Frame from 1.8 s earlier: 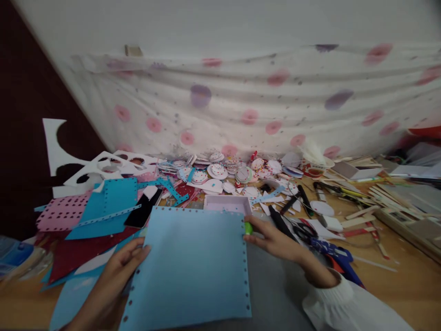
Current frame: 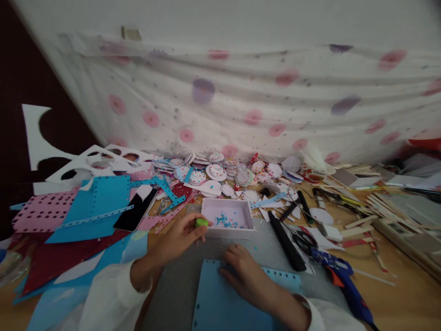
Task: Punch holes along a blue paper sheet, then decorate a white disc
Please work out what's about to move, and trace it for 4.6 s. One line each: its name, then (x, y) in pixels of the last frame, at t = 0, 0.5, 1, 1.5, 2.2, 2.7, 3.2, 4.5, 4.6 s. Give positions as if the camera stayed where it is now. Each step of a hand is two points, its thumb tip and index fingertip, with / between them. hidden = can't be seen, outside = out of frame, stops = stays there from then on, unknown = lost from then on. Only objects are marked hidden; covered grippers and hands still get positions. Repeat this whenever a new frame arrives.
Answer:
light blue paper sheet with punched edges: (238, 308) (244, 298) (227, 255) (224, 245) (227, 252) (225, 251) (244, 280) (240, 278) (241, 277)
small green hole punch: (201, 223) (196, 239) (204, 199) (204, 199) (208, 205) (209, 204) (175, 209) hidden hidden
shallow white box with paper confetti: (227, 218) (218, 228) (209, 217) stops
left hand: (210, 227)/(209, 227) (206, 243)/(202, 240) (207, 197)/(209, 198) (210, 199)/(211, 198) (213, 212)/(218, 202) (214, 209)/(217, 200) (181, 214)/(186, 211) (125, 207)/(129, 210) (126, 219)/(131, 217)
right hand: (222, 271)/(223, 271) (234, 251)/(230, 253) (223, 205)/(232, 218) (225, 205)/(235, 216) (222, 208)/(226, 218) (222, 206)/(224, 215) (227, 237)/(225, 243) (231, 231)/(227, 233) (230, 231)/(227, 234)

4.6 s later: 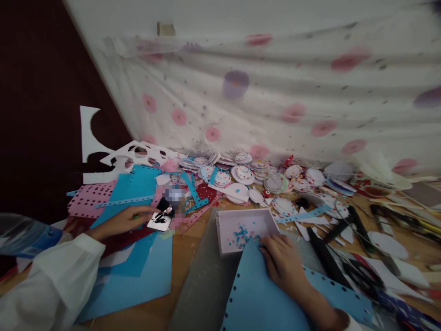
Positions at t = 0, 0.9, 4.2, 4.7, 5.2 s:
small green hole punch: hidden (139, 224) (136, 209) (136, 209) (132, 200)
left hand: (155, 216)/(158, 213) (152, 222)/(160, 212) (139, 197)/(147, 198) (141, 197)/(148, 199) (139, 193)/(142, 187)

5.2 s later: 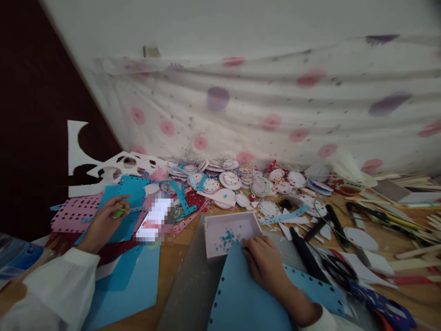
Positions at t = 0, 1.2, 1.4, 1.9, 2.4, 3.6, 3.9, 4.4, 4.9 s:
light blue paper sheet with punched edges: (260, 302) (245, 288) (246, 268) (255, 252) (255, 261) (255, 264) (253, 260) (254, 256) (254, 254)
small green hole punch: (118, 211) (212, 224) (218, 206) (227, 206) (228, 211) (229, 214) stops
left hand: (127, 204)/(130, 197) (218, 230)/(218, 221) (224, 206)/(225, 203) (231, 211)/(236, 205) (229, 218)/(235, 209) (233, 224)/(237, 213) (236, 221)/(238, 210) (239, 214)/(239, 209) (238, 216)/(238, 207)
right hand: (247, 248)/(242, 251) (242, 234)/(244, 242) (240, 220)/(244, 228) (245, 215)/(247, 223) (246, 219)/(250, 226) (245, 220)/(246, 227) (245, 214)/(242, 220) (245, 210)/(244, 217) (233, 225)/(236, 203)

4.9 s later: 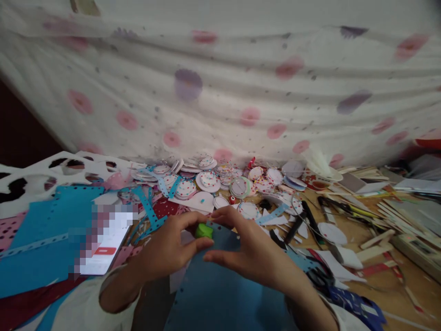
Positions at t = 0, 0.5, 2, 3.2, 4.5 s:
light blue paper sheet with punched edges: (231, 296) (227, 297) (194, 287) (184, 301) (181, 297)
small green hole punch: (203, 232) (206, 233) (186, 224) (217, 247) (206, 240)
left hand: (211, 239)/(212, 223) (210, 241)/(217, 229) (193, 239)/(198, 220) (191, 247)/(198, 249) (185, 237)/(191, 239)
right hand: (204, 256)/(209, 220) (203, 250)/(203, 224) (220, 231)/(212, 211) (221, 263)/(213, 245) (206, 250)/(206, 239)

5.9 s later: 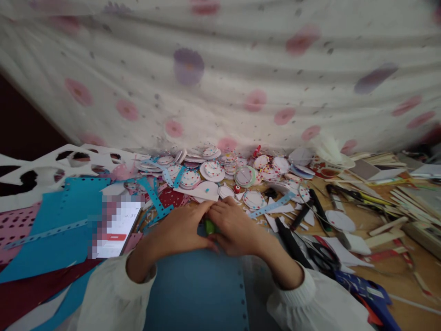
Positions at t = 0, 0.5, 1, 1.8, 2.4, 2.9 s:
small green hole punch: (209, 227) (216, 229) (213, 229) (212, 228) (220, 227) (216, 228)
left hand: (212, 247)/(217, 207) (193, 235)/(195, 240) (212, 253)/(213, 199) (215, 247)/(221, 201) (195, 230)/(218, 209) (213, 248)/(219, 205)
right hand: (210, 235)/(208, 226) (215, 246)/(215, 232) (212, 240)/(207, 225) (212, 239)/(206, 221) (220, 241)/(208, 221) (217, 237)/(212, 224)

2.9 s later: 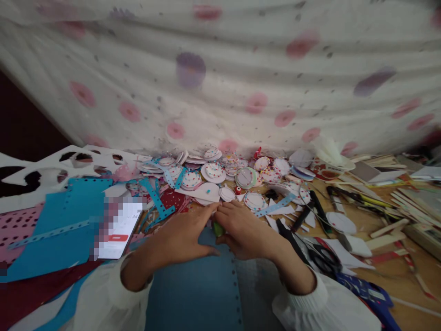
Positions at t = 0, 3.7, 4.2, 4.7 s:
light blue paper sheet with punched edges: (193, 285) hidden (231, 309) (216, 327)
small green hole punch: (218, 228) hidden (281, 320) outside
shallow white box with paper confetti: hidden (209, 225) (194, 198) (194, 197)
left hand: (215, 248)/(221, 206) (184, 244)/(193, 205) (175, 231)/(170, 193) (205, 260)/(211, 242)

